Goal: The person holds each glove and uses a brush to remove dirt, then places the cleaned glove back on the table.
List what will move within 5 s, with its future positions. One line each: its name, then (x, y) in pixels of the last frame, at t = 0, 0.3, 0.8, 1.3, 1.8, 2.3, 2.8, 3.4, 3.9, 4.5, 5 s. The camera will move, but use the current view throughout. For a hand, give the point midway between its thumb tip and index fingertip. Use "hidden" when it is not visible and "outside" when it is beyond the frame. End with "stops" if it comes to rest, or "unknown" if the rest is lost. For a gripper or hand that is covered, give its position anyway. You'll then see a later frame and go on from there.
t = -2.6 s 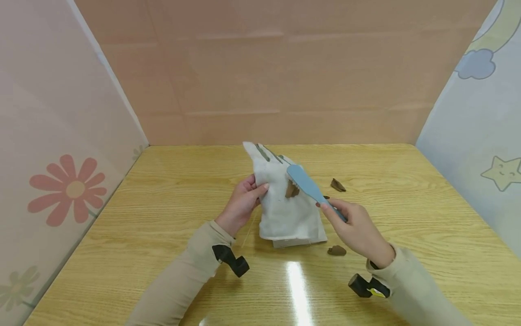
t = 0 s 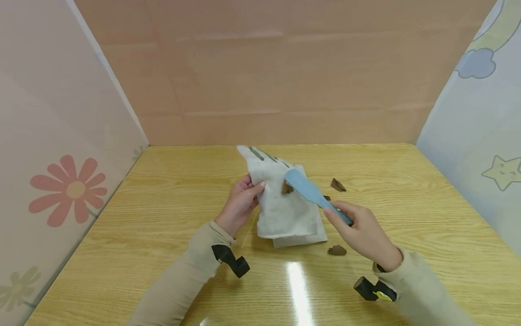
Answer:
light blue long-handled brush: (317, 196) (315, 194) (310, 202) (315, 195) (307, 203) (313, 197) (313, 197) (309, 195) (316, 194) stops

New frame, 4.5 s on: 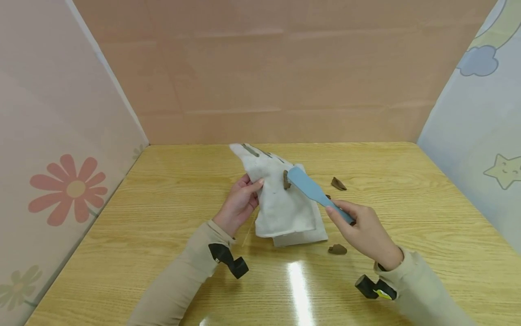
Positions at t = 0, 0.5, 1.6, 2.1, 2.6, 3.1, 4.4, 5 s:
white work glove with green finger trim: (277, 193) (275, 193) (279, 196) (278, 195) (280, 196) (284, 196) (282, 194) (258, 194)
brown clump of dirt: (287, 181) (285, 183) (291, 184) (290, 186) (292, 187) (297, 188) (319, 204) (319, 204)
left hand: (267, 175) (269, 177) (268, 177) (267, 176) (269, 176) (273, 177) (267, 176) (247, 177)

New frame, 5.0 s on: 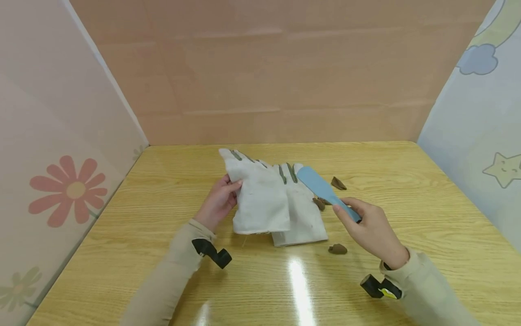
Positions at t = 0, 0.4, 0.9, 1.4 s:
white work glove with green finger trim: (258, 194) (247, 201) (240, 205) hidden
left hand: (246, 178) (235, 185) (227, 193) unknown

